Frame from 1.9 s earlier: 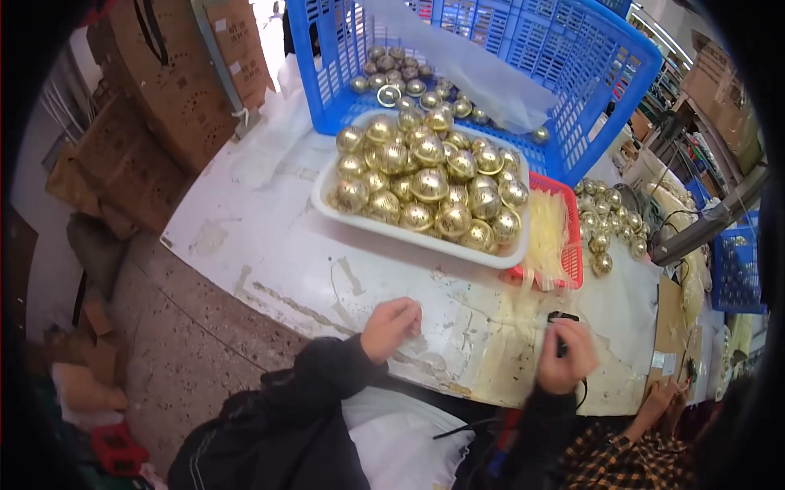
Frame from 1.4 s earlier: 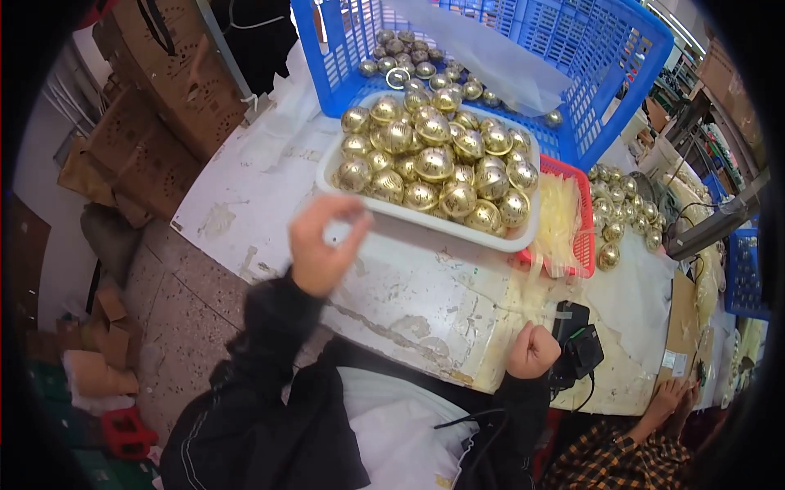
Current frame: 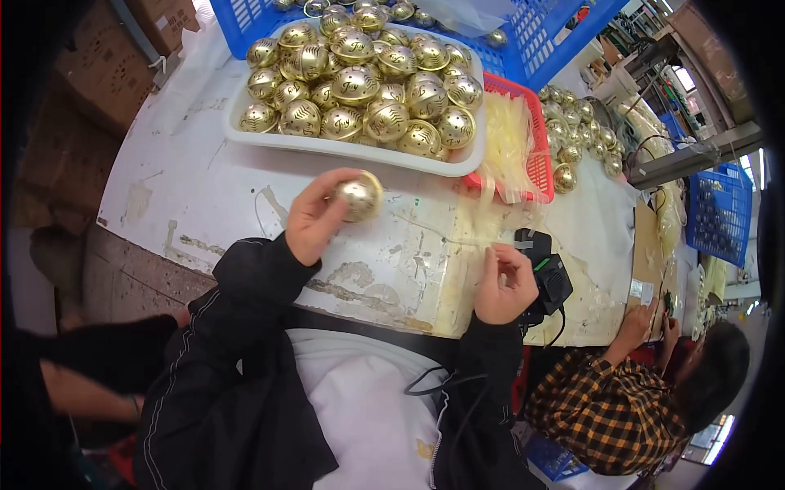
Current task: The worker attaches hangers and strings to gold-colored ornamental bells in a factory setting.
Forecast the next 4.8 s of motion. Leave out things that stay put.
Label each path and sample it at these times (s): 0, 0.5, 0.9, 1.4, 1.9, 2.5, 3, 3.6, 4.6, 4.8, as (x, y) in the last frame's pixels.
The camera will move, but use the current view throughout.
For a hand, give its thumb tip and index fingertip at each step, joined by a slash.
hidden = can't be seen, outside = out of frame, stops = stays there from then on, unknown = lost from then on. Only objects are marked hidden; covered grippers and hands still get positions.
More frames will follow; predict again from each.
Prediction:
gold ornamental bell: (357, 196) (365, 199) (388, 205) (377, 206) (382, 204) (401, 215) (398, 211) (398, 223) (392, 238) (388, 256)
sheer pale gold ribbon: (472, 243) (418, 200) (424, 222) (410, 238) (412, 231) (415, 231) (404, 232) (405, 224) (429, 259) (423, 260)
left hand: (347, 205)/(358, 173) (373, 222)/(371, 173) (397, 237)/(395, 178) (397, 236)/(386, 179) (397, 236)/(392, 178) (399, 246)/(414, 197) (393, 224)/(409, 202) (387, 208)/(407, 204) (369, 202)/(387, 202) (396, 232)/(416, 213)
right hand: (484, 251)/(489, 251) (424, 211)/(427, 205) (433, 221)/(433, 218) (412, 241)/(413, 230) (426, 236)/(424, 226) (426, 235)/(418, 222) (413, 237)/(409, 225) (403, 235)/(407, 217) (443, 262)/(444, 248) (435, 262)/(436, 241)

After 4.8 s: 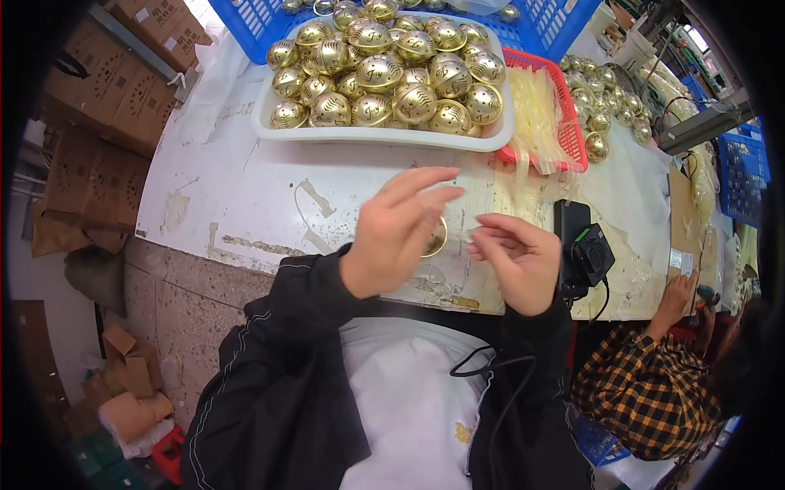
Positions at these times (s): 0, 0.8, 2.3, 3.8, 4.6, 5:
gold ornamental bell: (432, 235) (423, 282) hidden (478, 230) (455, 287) (467, 275)
sheer pale gold ribbon: (466, 236) (468, 244) (488, 240) (489, 226) (468, 263) (457, 279)
left hand: (437, 208)/(455, 188) (461, 252)/(462, 260) (473, 245)/(479, 236) (446, 240)/(465, 238) (439, 263)/(458, 253) (429, 298)/(450, 284)
right hand: (478, 237)/(477, 217) (485, 254)/(479, 246) (502, 244)/(501, 232) (497, 234)/(497, 224) (477, 273)/(475, 267) (463, 287)/(465, 279)

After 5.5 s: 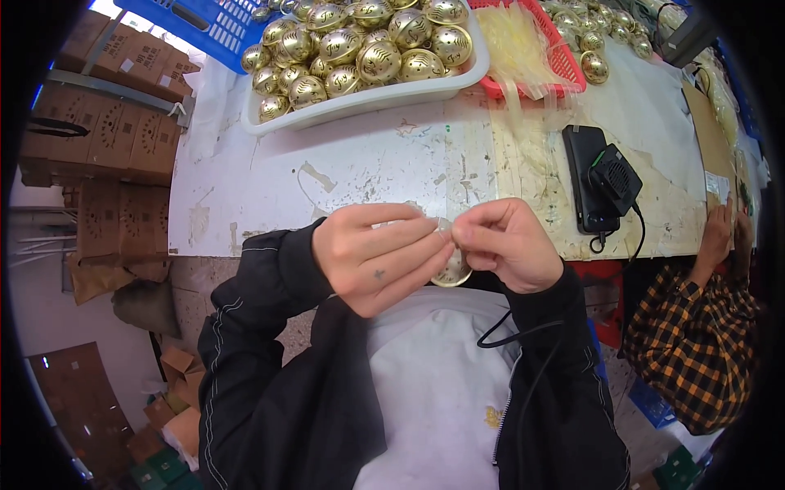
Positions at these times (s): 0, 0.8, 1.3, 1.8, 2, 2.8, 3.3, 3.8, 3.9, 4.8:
gold ornamental bell: (449, 265) (446, 238) (435, 247) (434, 227) (430, 207) (429, 188) (430, 186) (454, 219) (454, 221) (453, 243)
sheer pale gold ribbon: (445, 227) (446, 224) (441, 236) (431, 221) (432, 216) (462, 202) (447, 223) (449, 232) (453, 236) (440, 228)
left hand: (425, 257)/(439, 246) (418, 231)/(435, 212) (402, 219)/(422, 217) (422, 204)/(425, 196) (421, 197)/(425, 186) (434, 192)/(448, 205) (452, 213)/(451, 211) (413, 236)/(432, 220) (413, 246)/(433, 228) (417, 246)/(432, 232)
right hand: (457, 233)/(447, 233) (458, 235)/(462, 225) (459, 242)/(461, 234) (455, 234)/(463, 224) (437, 262)/(454, 227) (482, 202)/(490, 196) (478, 265)/(458, 241) (465, 243)/(461, 234) (465, 244)/(465, 236) (449, 237)/(444, 235)

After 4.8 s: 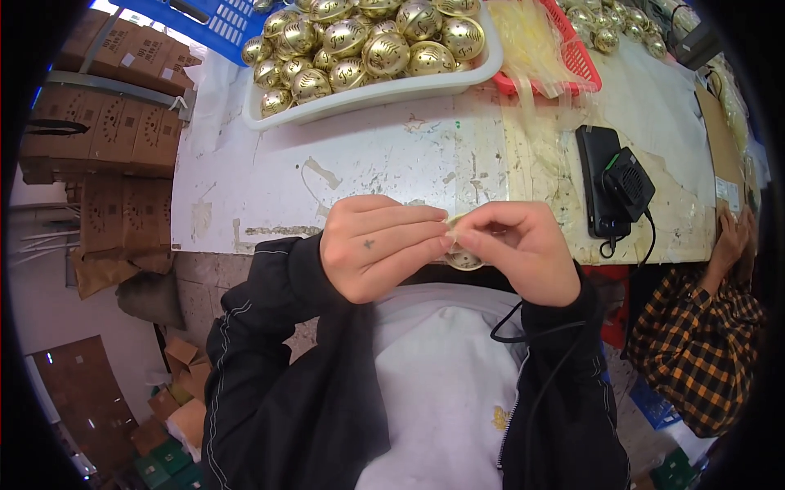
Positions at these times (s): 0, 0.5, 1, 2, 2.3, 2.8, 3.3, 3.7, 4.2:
gold ornamental bell: (464, 249) (487, 235) (474, 189) (434, 191) (435, 168) (458, 181) (461, 210) (463, 204) hidden
sheer pale gold ribbon: (450, 233) (450, 226) (460, 220) (446, 201) (451, 200) (454, 198) (459, 203) (476, 202) (474, 213)
left hand: (426, 251)/(442, 237) (424, 224)/(436, 211) (458, 232)/(440, 190) (439, 199)/(423, 194) (457, 214)/(423, 198) (442, 208)/(430, 182) (453, 216)/(454, 186) (453, 208)/(463, 185) (457, 219)/(466, 216)
right hand: (460, 242)/(454, 239) (480, 236)/(476, 218) (478, 202)/(472, 185) (459, 214)/(458, 204) (478, 211)/(478, 202) (470, 207)/(467, 191) (478, 204)/(474, 196) (481, 205)/(481, 199) (483, 209)/(484, 203)

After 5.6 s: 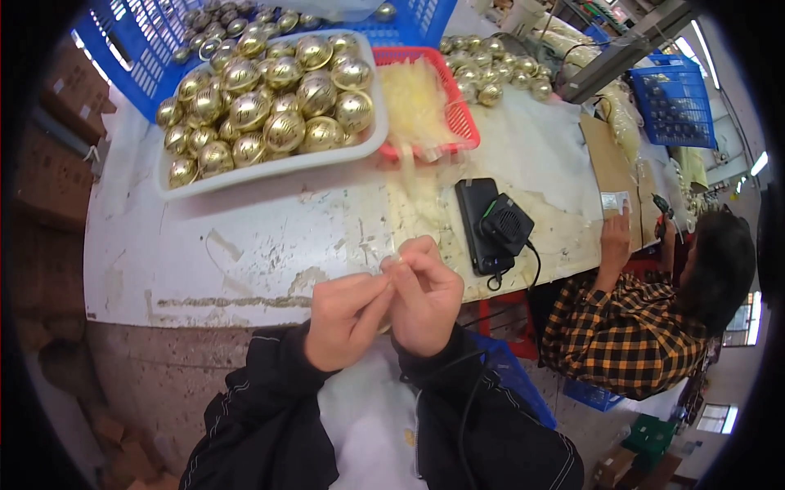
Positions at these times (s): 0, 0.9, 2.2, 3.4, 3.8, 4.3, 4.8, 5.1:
sheer pale gold ribbon: (388, 265) (506, 96) hidden hidden hidden hidden hidden hidden
gold ornamental bell: (285, 131) (285, 131) (271, 200) (328, 267) (330, 270) (335, 270) stops
sheer pale gold ribbon: hidden hidden (452, 212) (369, 270) (366, 277) (362, 268) (371, 257) (371, 260)
left hand: (385, 293)/(394, 282) (257, 268)/(260, 264) (260, 216)/(257, 165) (359, 278)/(357, 273) (355, 272)/(356, 270) (354, 272)/(358, 263) (346, 286)/(340, 237) (354, 291)/(347, 248)
right hand: (390, 265)/(390, 262) (515, 88)/(514, 89) (483, 225)/(476, 215) (372, 278)/(374, 275) (374, 283)/(375, 276) (375, 274)/(370, 271) (376, 265)/(379, 260) (376, 267)/(380, 261)

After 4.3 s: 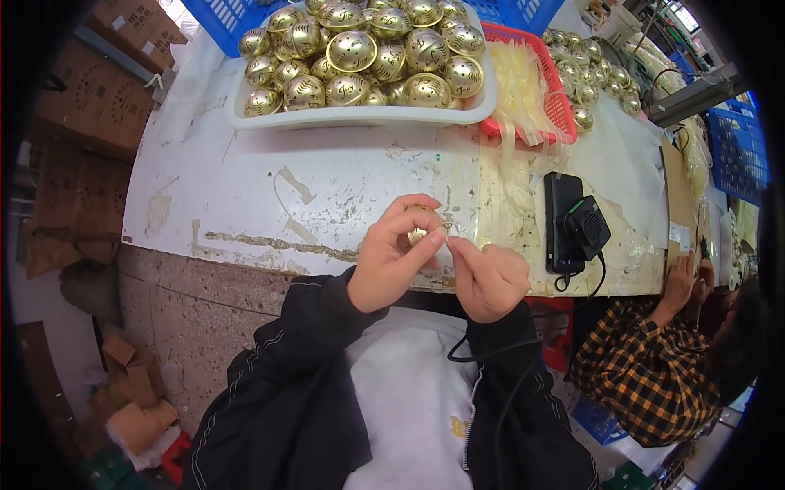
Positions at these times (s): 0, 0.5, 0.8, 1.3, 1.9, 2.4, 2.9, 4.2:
gold ornamental bell: (420, 232) (424, 231) (429, 235) (425, 241) (422, 238) (425, 228) (417, 225) (424, 214)
sheer pale gold ribbon: (446, 236) (458, 227) (456, 230) (454, 236) (464, 248) (463, 247) (437, 246) (439, 236)
left hand: (438, 238)/(443, 230) (428, 251)/(433, 198) (435, 258)/(439, 211) (439, 266)/(444, 235) (416, 250)/(438, 243) (426, 246)/(428, 233) (414, 241)/(420, 232) (416, 231)/(419, 226)
right hand: (456, 245)/(455, 241) (461, 236)/(466, 231) (460, 238)/(465, 232) (455, 242)/(450, 238) (448, 249)/(448, 238) (444, 241)/(446, 232) (434, 247)/(436, 238) (431, 241)/(430, 229)

